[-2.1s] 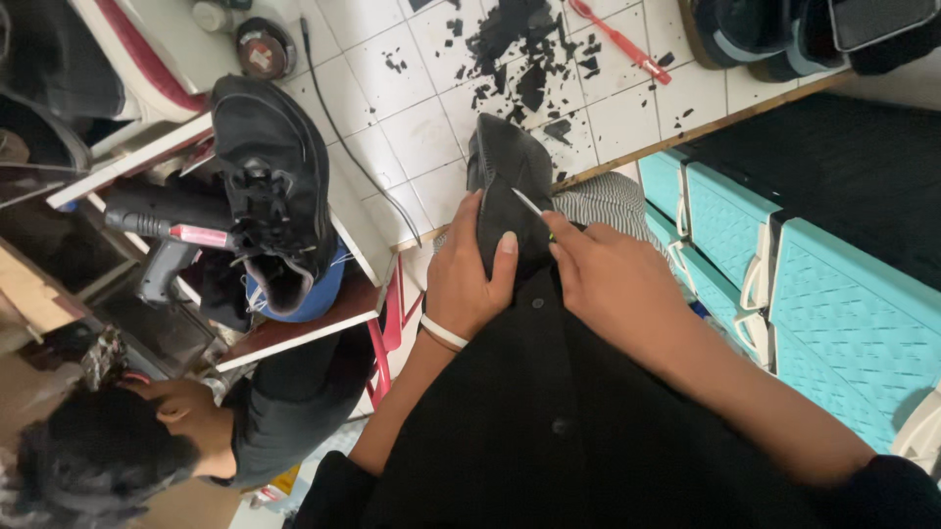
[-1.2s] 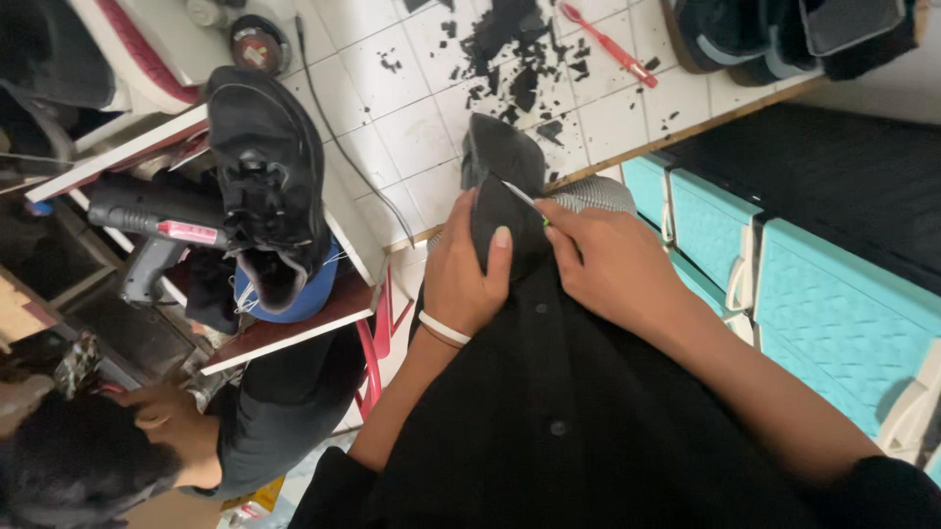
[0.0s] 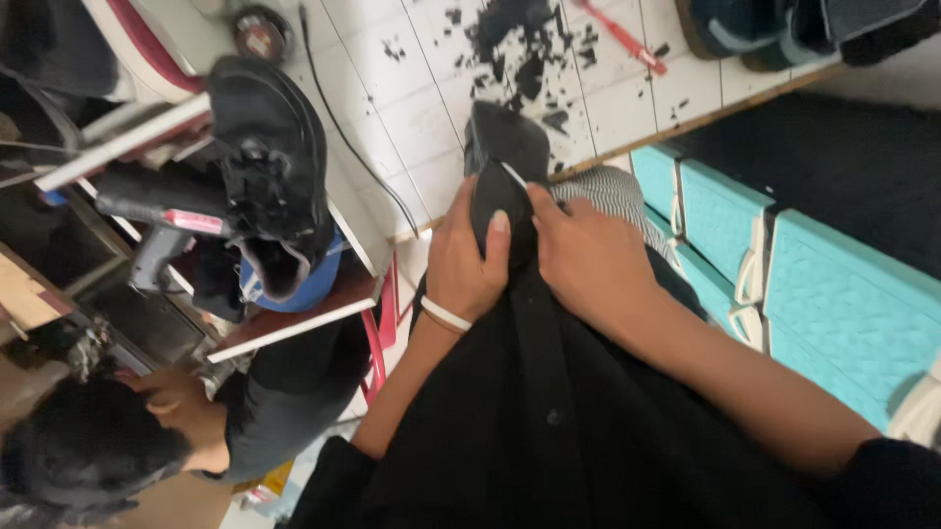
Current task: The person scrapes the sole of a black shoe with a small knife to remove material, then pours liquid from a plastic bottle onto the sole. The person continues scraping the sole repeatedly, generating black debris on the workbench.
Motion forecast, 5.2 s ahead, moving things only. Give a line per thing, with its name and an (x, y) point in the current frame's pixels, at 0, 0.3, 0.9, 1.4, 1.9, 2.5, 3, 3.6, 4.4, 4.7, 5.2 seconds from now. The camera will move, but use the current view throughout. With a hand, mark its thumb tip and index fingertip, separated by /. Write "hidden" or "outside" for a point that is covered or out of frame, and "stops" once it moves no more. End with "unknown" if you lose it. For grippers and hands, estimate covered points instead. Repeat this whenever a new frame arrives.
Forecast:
black shoe with worn sole: (504, 176) (506, 170) (506, 185) (515, 163) (495, 189) (464, 123) (489, 118) (492, 123) (491, 135) stops
green-handled scraping tool: (520, 182) (517, 173) (529, 189) (533, 162) (605, 171) (539, 148) (563, 170) (552, 180) (544, 175) stops
left hand: (508, 217)/(477, 177) (501, 207)/(474, 168) (509, 216)/(478, 178) (507, 208)/(477, 171) (478, 221)/(459, 184) (527, 210)/(457, 163) (458, 83)/(402, 57) (469, 86)/(405, 76) (458, 93)/(414, 75) (456, 92)/(407, 76) (454, 98)/(422, 79)
right hand: (539, 216)/(535, 193) (533, 201)/(526, 178) (548, 216)/(539, 191) (546, 203)/(542, 177) (611, 188)/(598, 150) (509, 176)/(531, 117) (572, 180)/(562, 162) (561, 189)/(553, 167) (553, 182)/(545, 166) stops

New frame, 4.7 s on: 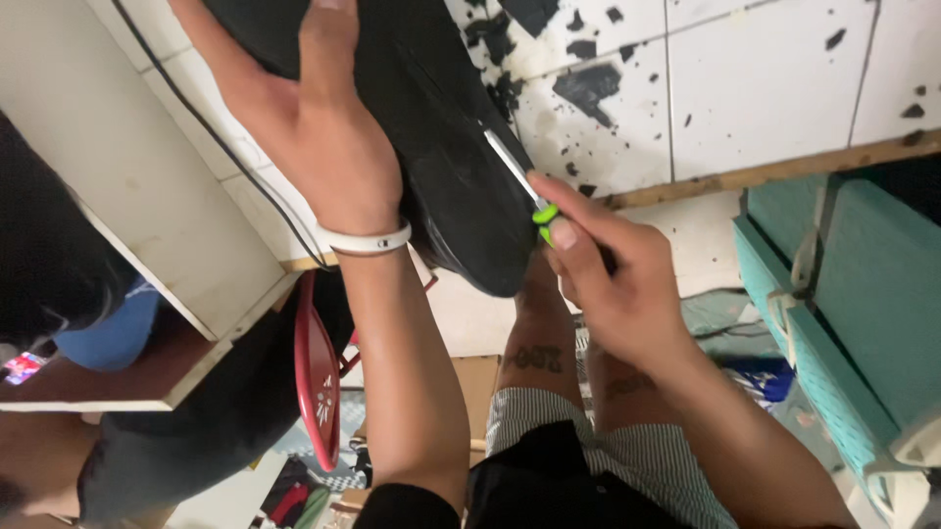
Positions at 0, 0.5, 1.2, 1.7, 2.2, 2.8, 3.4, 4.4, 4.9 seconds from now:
black shoe with worn sole: (434, 110) (414, 118) (412, 123) (415, 126) (408, 110) (412, 99) (369, 67) (311, 27) (342, 29)
green-handled scraping tool: (540, 206) (542, 201) (545, 202) (530, 206) (539, 210) (525, 203) (507, 193) (505, 200) (491, 166)
left hand: outside (322, 3)/outside (324, 13)/outside (316, 20)/outside (313, 10)/outside (310, 3)/outside outside outside outside
right hand: (563, 231)/(541, 180) (560, 222)/(537, 188) (566, 229)/(541, 197) (534, 244)/(523, 187) (554, 244)/(533, 205) (525, 239)/(506, 191) (511, 243)/(502, 190) (477, 240)/(474, 177) (456, 199)/(488, 150)

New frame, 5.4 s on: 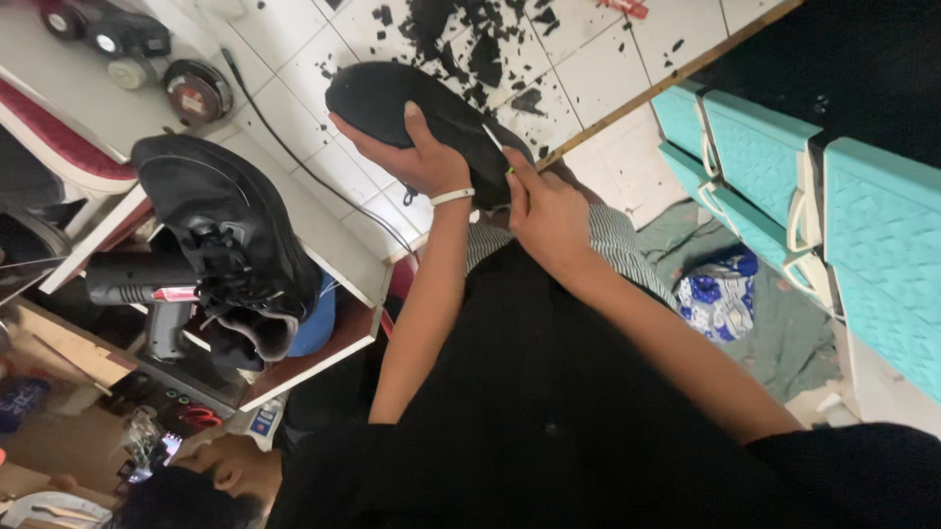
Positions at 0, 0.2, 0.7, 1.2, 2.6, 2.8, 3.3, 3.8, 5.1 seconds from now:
black shoe with worn sole: (429, 125) (426, 132) (446, 144) (431, 136) (197, 247) (191, 239) (207, 230) (221, 223) (285, 265)
green-handled scraping tool: (504, 159) (506, 164) (603, 137) (574, 51) (560, 194) stops
left hand: (404, 101)/(327, 120) (407, 103)/(332, 120) (432, 122)/(335, 146) (536, 187)/(416, 195) (234, 396)/(184, 224) (234, 390)/(184, 215) (252, 382)/(203, 212) (279, 380)/(211, 215) (317, 406)/(226, 230)
right hand: (511, 177)/(504, 148) (516, 176)/(506, 151) (602, 166)/(610, 132) (567, 67)/(579, 6) unknown

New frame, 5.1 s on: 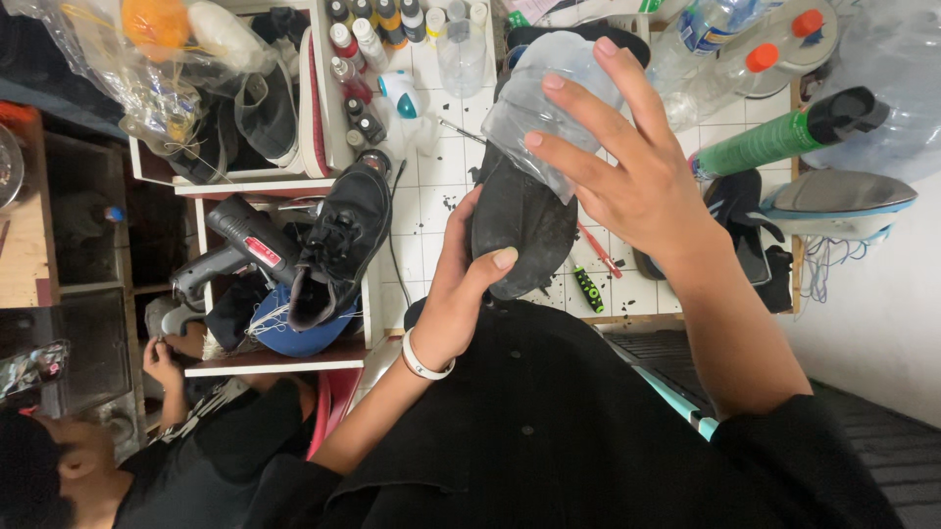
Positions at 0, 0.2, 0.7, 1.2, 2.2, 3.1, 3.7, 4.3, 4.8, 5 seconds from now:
black shoe with worn sole: (523, 206) (524, 207) (521, 195) (480, 251) (496, 282) (475, 260) (499, 307) (508, 305) stops
green-handled scraping tool: (585, 284) (585, 284) (585, 284) (585, 284) (583, 270) (510, 265) (557, 348) (550, 326) (550, 326) (544, 310)
clear cut plastic bottle: (556, 112) (555, 113) (584, 102) (600, 160) (589, 175) (589, 175) (589, 175) hidden hidden hidden
left hand: (505, 252)/(486, 193) (505, 253)/(484, 192) (501, 255)/(481, 193) (456, 285)/(444, 253) (515, 326)/(461, 276) (488, 295)/(443, 254) (506, 357)/(471, 298) (519, 356)/(481, 296) (514, 353)/(476, 294) (517, 348)/(480, 291)
right hand: (586, 126)/(529, 134) (581, 132)/(528, 139) (572, 140)/(604, 91) (577, 184)/(629, 148) (571, 279)/(581, 266) (508, 282)/(505, 258) (560, 362)/(559, 342) (552, 347)/(556, 327) (553, 341)/(556, 324) (549, 335)/(553, 312)

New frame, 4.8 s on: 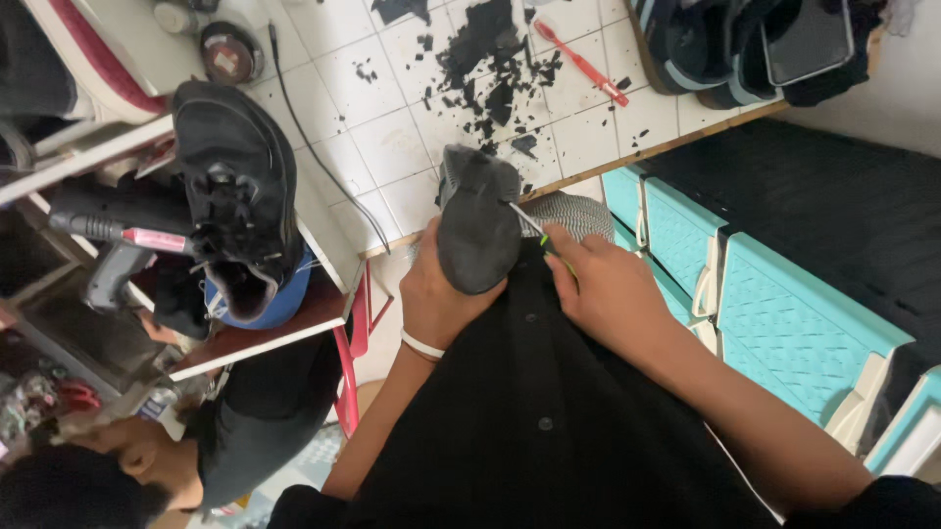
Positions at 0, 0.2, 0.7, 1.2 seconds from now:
green-handled scraping tool: (543, 238) (529, 217) (549, 254) (522, 233)
left hand: (506, 275)/(440, 216) (509, 265)/(443, 211) (504, 275)/(441, 222) (512, 276)/(455, 231)
right hand: (550, 262)/(550, 231) (543, 250)/(543, 215) (555, 270)/(551, 239) (534, 251)/(535, 221)

